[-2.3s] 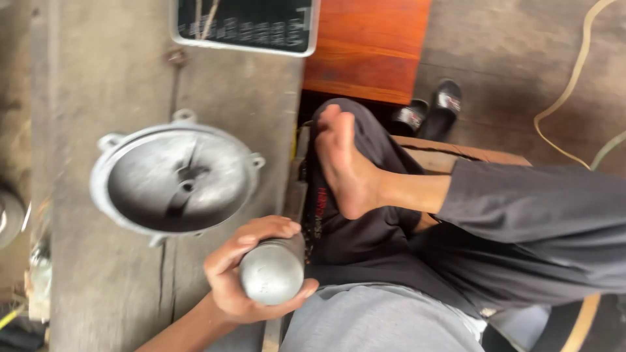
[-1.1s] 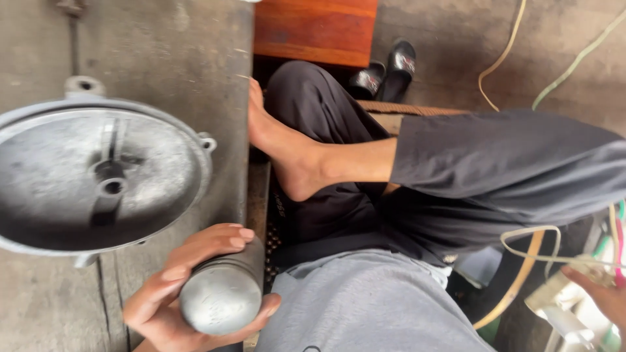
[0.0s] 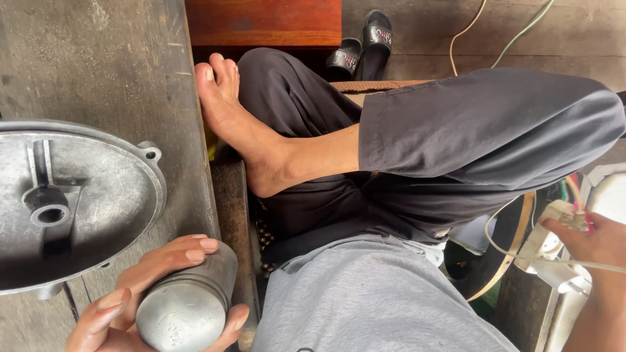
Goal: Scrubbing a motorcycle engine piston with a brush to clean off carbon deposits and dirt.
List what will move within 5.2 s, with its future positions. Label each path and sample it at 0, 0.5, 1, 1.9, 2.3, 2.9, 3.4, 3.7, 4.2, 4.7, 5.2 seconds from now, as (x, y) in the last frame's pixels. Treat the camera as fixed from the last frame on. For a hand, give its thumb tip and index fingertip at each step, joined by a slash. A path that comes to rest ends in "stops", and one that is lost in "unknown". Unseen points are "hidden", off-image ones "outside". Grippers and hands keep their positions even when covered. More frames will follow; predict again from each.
silver metal piston: (188, 303) (184, 300) (181, 305) (156, 276) (160, 274) (164, 275) (160, 281) (156, 278) (143, 270) (157, 263) (221, 203)
red-handled brush: (578, 200) (583, 210) (508, 222) (67, 289) (100, 297) (95, 282) (124, 271) (100, 279) (97, 294) (155, 282) (237, 187)
left hand: (244, 334)/(165, 264) (244, 312)/(180, 254) (244, 314)/(118, 286) (221, 264)/(138, 236) (230, 264)/(145, 235) (228, 272)/(157, 242) (228, 271)/(157, 238) (223, 268)/(155, 234) (210, 261)/(133, 227) (224, 256)/(149, 218) (254, 213)/(218, 143)
right hand: (548, 223)/(575, 223) (543, 228)/(584, 234) unknown

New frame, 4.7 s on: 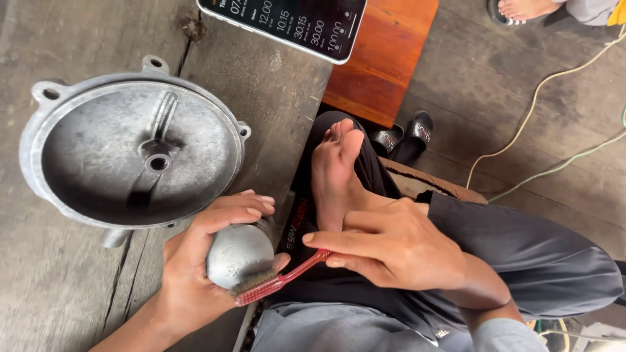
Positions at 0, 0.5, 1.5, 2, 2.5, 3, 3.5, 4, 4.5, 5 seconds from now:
silver metal piston: (241, 254) (316, 223) (366, 209) (361, 210) (355, 193) (359, 197) (359, 197) (358, 198) (357, 194) (355, 192)
red-handled brush: (287, 278) (393, 211) (392, 244) (381, 246) (382, 240) (381, 238) (391, 222) (396, 212) (400, 197) (400, 186)
left hand: (288, 265)/(254, 216) (341, 241)/(330, 175) (374, 164)/(389, 179) (368, 169)/(381, 181) (355, 148)/(373, 163) (364, 154)/(379, 171) (364, 153)/(379, 170) (363, 154)/(377, 168) stops
right hand: (331, 252)/(311, 234) (442, 210)/(430, 193) (420, 236)/(411, 225) (413, 235)/(405, 224) (409, 231)/(401, 220) (408, 229)/(401, 218) (416, 215)/(407, 204) (418, 210)/(405, 203) (419, 202)/(409, 190) (416, 202)/(403, 194)

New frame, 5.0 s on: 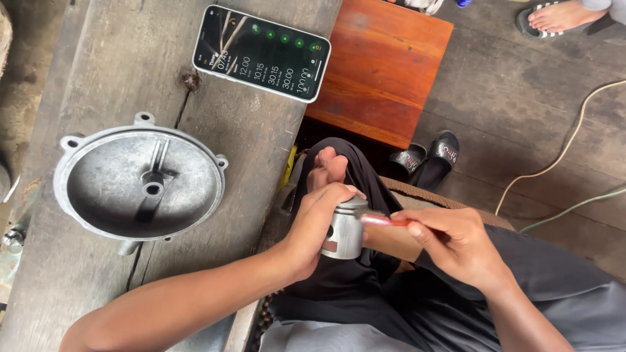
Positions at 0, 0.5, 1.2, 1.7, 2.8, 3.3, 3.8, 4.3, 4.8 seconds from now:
silver metal piston: (344, 228) (345, 230) (347, 239) (346, 240) (347, 242) (348, 256) (354, 256) (349, 262) (344, 265)
red-handled brush: (391, 222) (395, 225) (386, 236) (386, 233) (396, 230) (395, 249) (382, 265) (393, 259) (396, 256)
left hand: (346, 191)/(365, 206) (347, 194)/(365, 206) (353, 201)/(370, 211) (352, 202)/(371, 212) (350, 200)/(381, 218) (360, 215)/(384, 230) (373, 233)/(381, 234) (357, 230)/(383, 241) (349, 230)/(377, 242)
right hand: (407, 238)/(394, 229) (409, 239)/(396, 229) (403, 240)/(393, 225) (404, 238)/(392, 223) (408, 234)/(395, 221) (406, 245)/(395, 230) (399, 256)/(392, 241) (407, 250)/(397, 234) (411, 247)/(400, 231)

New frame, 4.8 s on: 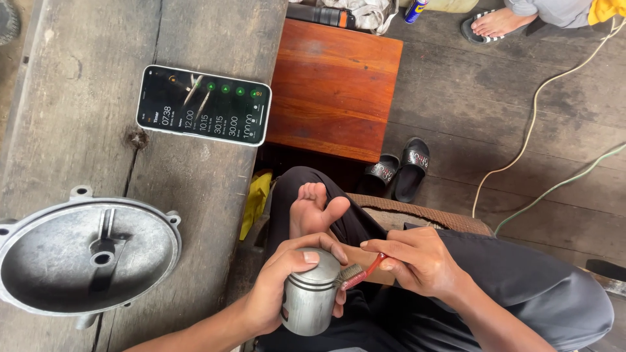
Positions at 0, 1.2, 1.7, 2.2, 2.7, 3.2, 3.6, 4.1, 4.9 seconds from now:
silver metal piston: (311, 292) (313, 273) (313, 280) (313, 280) (311, 281) (311, 281) (313, 283) (317, 283) (318, 284)
red-handled brush: (366, 273) (376, 238) (364, 273) (361, 275) (354, 286) (359, 279) (360, 277) (353, 299) (362, 293)
left hand: (312, 256)/(343, 263) (315, 241)/(335, 241) (313, 241)/(338, 244) (313, 247)/(337, 248) (314, 251)/(338, 253) (316, 249)/(337, 252) (317, 251)/(340, 254) (322, 255)/(342, 256) (322, 250)/(343, 255)
right hand: (378, 262)/(367, 247) (387, 250)/(374, 248) (377, 264)/(374, 261) (373, 264)/(372, 260) (367, 270)/(369, 263) (370, 267)/(370, 257) (368, 269)/(368, 260) (368, 278)/(369, 266) (375, 275)/(377, 258)

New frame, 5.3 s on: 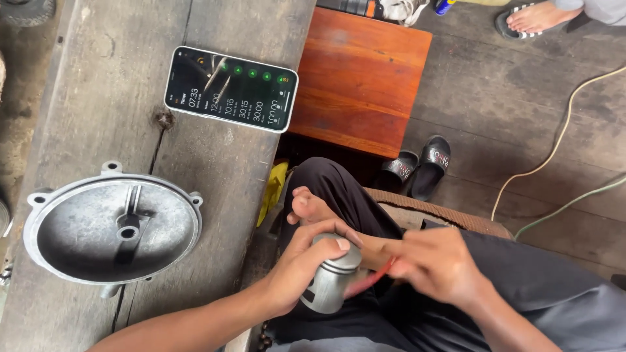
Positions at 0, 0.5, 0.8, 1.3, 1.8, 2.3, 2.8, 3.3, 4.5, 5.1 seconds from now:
silver metal piston: (331, 275) (330, 265) (337, 260) (344, 274) (348, 286) (347, 292) (347, 297) (347, 298) (347, 299) (346, 294)
red-handled brush: (376, 277) (403, 255) (402, 245) (384, 279) (389, 286) (393, 280) (392, 282) (394, 280) (391, 301) (395, 270)
left hand: (340, 244)/(358, 246) (335, 227)/(355, 235) (364, 277)/(362, 231) (369, 300)/(368, 255) (371, 308)/(372, 261) (371, 310)/(371, 266) (372, 313)/(373, 270) (372, 314)/(374, 270) (368, 316)/(373, 273) (370, 308)/(372, 270)
right hand: (387, 263)/(386, 252) (405, 250)/(393, 250) (407, 243)/(392, 247) (398, 264)/(400, 278) (403, 272)/(397, 281) (408, 267)/(407, 274) (409, 270)/(404, 274) (410, 270)/(404, 273) (406, 284)/(402, 285) (409, 272)/(404, 276)

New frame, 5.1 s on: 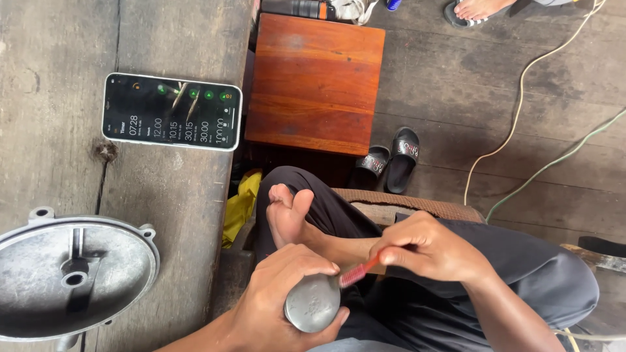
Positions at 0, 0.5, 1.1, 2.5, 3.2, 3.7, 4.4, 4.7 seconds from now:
silver metal piston: (313, 302) (313, 305) (312, 302) (302, 281) (302, 277) (303, 277) (300, 279) (302, 283)
red-handled brush: (364, 269) (364, 281) (365, 276) (356, 268) (344, 299) (348, 290) (344, 281) (334, 304)
left hand: (340, 312)/(335, 275) (345, 308)/(330, 276) (339, 313)/(331, 271) (316, 267)/(328, 249) (320, 266)/(324, 243) (321, 261)/(327, 243) (314, 261)/(323, 245) (317, 266)/(325, 246)
right hand: (377, 270)/(375, 274) (375, 275)/(373, 276) (374, 266)/(376, 271) (364, 272)/(362, 263) (358, 286)/(358, 273) (365, 270)/(364, 257) (355, 275)/(348, 262) (350, 290)/(350, 283)

